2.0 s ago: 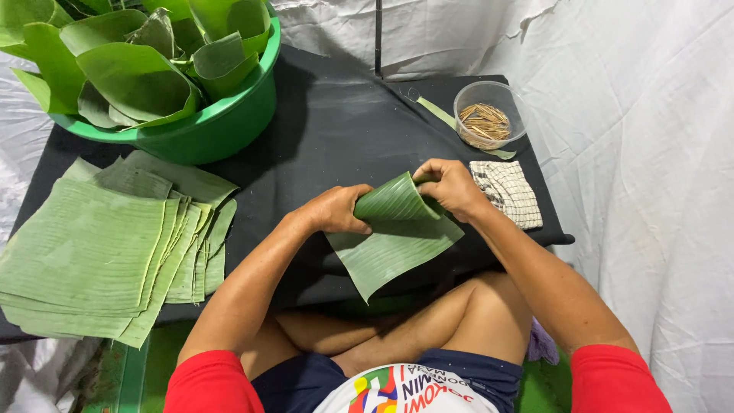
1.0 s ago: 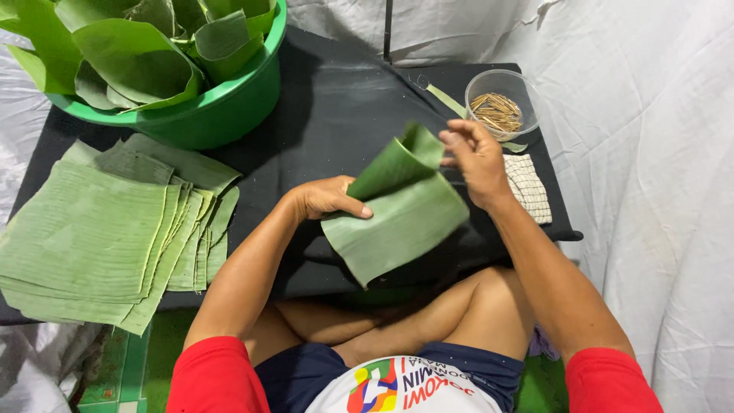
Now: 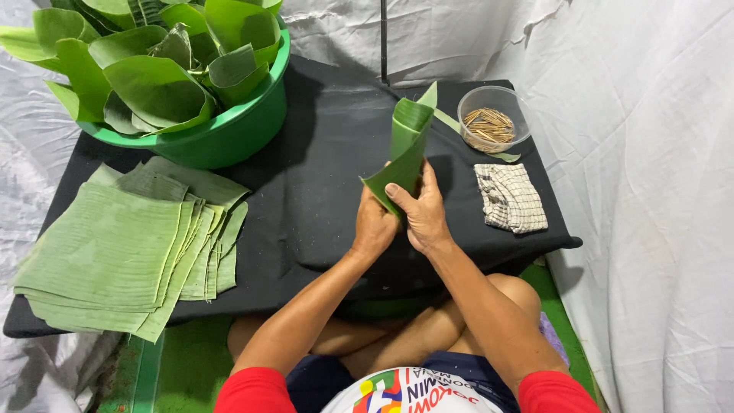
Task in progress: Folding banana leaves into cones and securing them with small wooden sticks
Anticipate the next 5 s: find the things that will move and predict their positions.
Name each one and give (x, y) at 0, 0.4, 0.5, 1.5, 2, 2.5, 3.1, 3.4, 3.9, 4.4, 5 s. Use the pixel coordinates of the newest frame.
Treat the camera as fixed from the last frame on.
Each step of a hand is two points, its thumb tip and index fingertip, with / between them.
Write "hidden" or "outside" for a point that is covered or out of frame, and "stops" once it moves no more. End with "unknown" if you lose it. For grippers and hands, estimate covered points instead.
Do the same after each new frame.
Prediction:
banana leaf sheet: (405, 161) (412, 160) (400, 167) (385, 189) (380, 192) (375, 190) (380, 171) (379, 169) (390, 155) (402, 144) (410, 140)
left hand: (404, 210)/(398, 187) (381, 180)/(374, 150) (382, 165)/(365, 108) (380, 199)/(384, 137) (377, 189)/(374, 134) (369, 183)/(361, 139) (356, 158)/(327, 124) (388, 190)/(385, 183) (391, 164)/(388, 160) (405, 159)/(399, 151) (413, 153)/(406, 147)
right hand: (382, 188)/(411, 151) (398, 189)/(411, 173) (392, 197)/(398, 181) (382, 229)/(384, 209) (371, 226)/(376, 186) (372, 224)/(383, 171) (373, 204)/(397, 162) (377, 201)/(400, 158) (408, 181)/(409, 158) (471, 137)/(468, 126) (469, 118)/(460, 120)

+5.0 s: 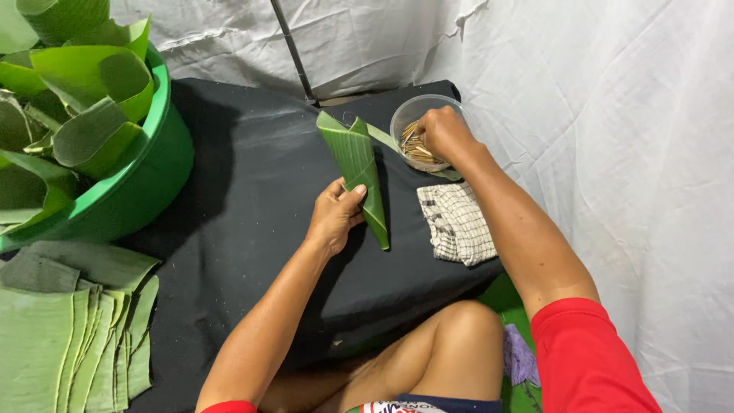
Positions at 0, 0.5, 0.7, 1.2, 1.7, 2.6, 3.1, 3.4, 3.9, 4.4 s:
banana leaf sheet: (360, 172) (358, 175) (359, 175) (358, 176) (357, 176) (355, 180) (328, 189) (309, 209) (307, 212) (306, 215)
small wooden stick: hidden hidden hidden hidden hidden (417, 130) (353, 225) (339, 249) (336, 258) (441, 128)
left hand: (364, 188)/(357, 178) (363, 191)/(358, 180) (363, 192)/(358, 181) (362, 192)/(357, 183) (362, 195)/(358, 183) (358, 198)/(355, 187) (333, 217)/(329, 197) (318, 240)/(310, 216) (317, 247)/(307, 221) (315, 244)/(307, 223)
right hand: (426, 133)/(417, 135) (425, 138)/(422, 136) (430, 135)/(428, 135) (431, 130)/(428, 127) (427, 136)/(425, 132) (426, 126)/(424, 117) (362, 234)/(357, 227) (348, 255)/(345, 252) (350, 263)/(344, 260) (448, 132)/(446, 131)

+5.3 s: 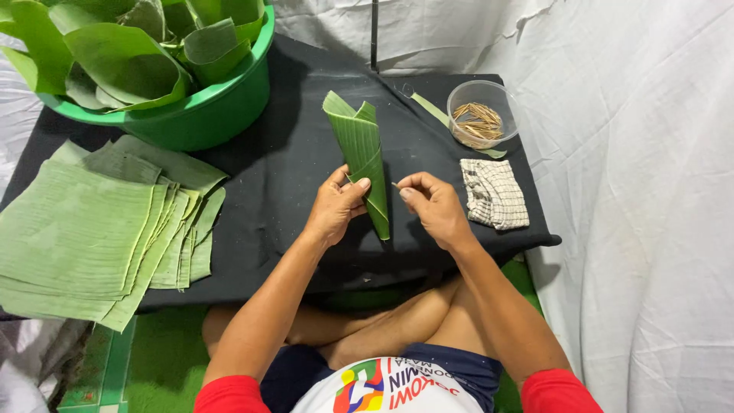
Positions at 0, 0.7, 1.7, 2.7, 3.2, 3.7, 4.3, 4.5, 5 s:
banana leaf sheet: (364, 159) (368, 158) (370, 164) (375, 171) (373, 164) (375, 168) (381, 195) (383, 203) (384, 203)
small wooden stick: (396, 186) (391, 195) (385, 203) (385, 201) (380, 198) hidden hidden hidden hidden
left hand: (365, 183)/(359, 165) (369, 190)/(362, 166) (374, 196)/(368, 174) (377, 195)/(378, 175) (370, 198)/(370, 173) (365, 193)/(367, 164) (366, 204)/(362, 175) (368, 211)/(361, 177) (379, 221)/(364, 177)
right hand: (403, 192)/(399, 186) (399, 199)/(396, 197) (393, 203)/(390, 200) (393, 207)/(391, 200) (396, 199)/(404, 187) (378, 207)/(385, 181) (384, 202)/(397, 190) (381, 206)/(396, 195) (375, 210)/(394, 184)

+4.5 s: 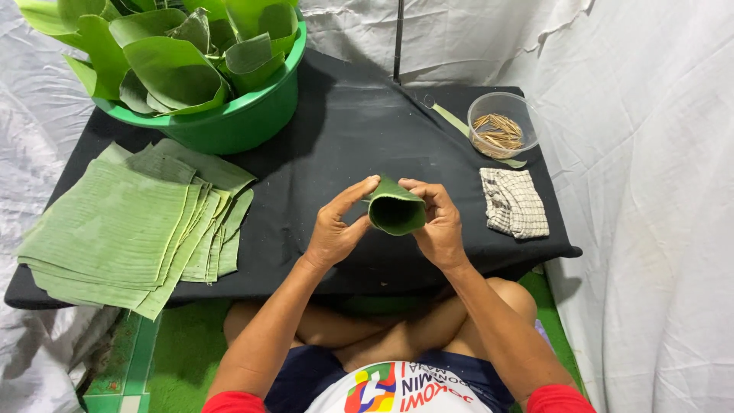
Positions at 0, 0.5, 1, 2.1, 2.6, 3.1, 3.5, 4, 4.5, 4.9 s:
banana leaf sheet: (396, 206) (397, 207) (389, 179) (368, 184) (360, 183) (367, 182) (363, 180) (373, 183) (376, 178) (358, 175)
left hand: (382, 214)/(375, 181) (392, 224)/(379, 181) (380, 209)/(372, 175) (377, 219)/(365, 185) (353, 191)/(352, 177) (360, 187)/(358, 175) (361, 189)/(344, 168) (359, 193)/(356, 177) (354, 190)/(358, 176) (363, 200)/(351, 170)
right hand: (394, 209)/(409, 199) (388, 214)/(407, 189) (389, 217)/(398, 194) (384, 211)/(390, 186) (391, 201)/(407, 175) (383, 212)/(389, 192) (394, 197)/(386, 187) (379, 205)/(390, 185) (368, 202)/(381, 183) (359, 205)/(371, 174)

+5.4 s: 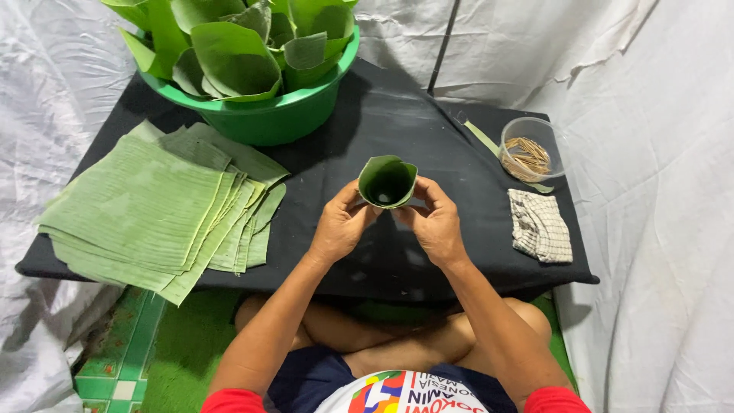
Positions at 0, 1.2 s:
banana leaf sheet: (387, 184) outside
left hand: (385, 207)/(379, 177) (221, 3)/outside
right hand: (386, 210)/(401, 177) (240, 8)/outside

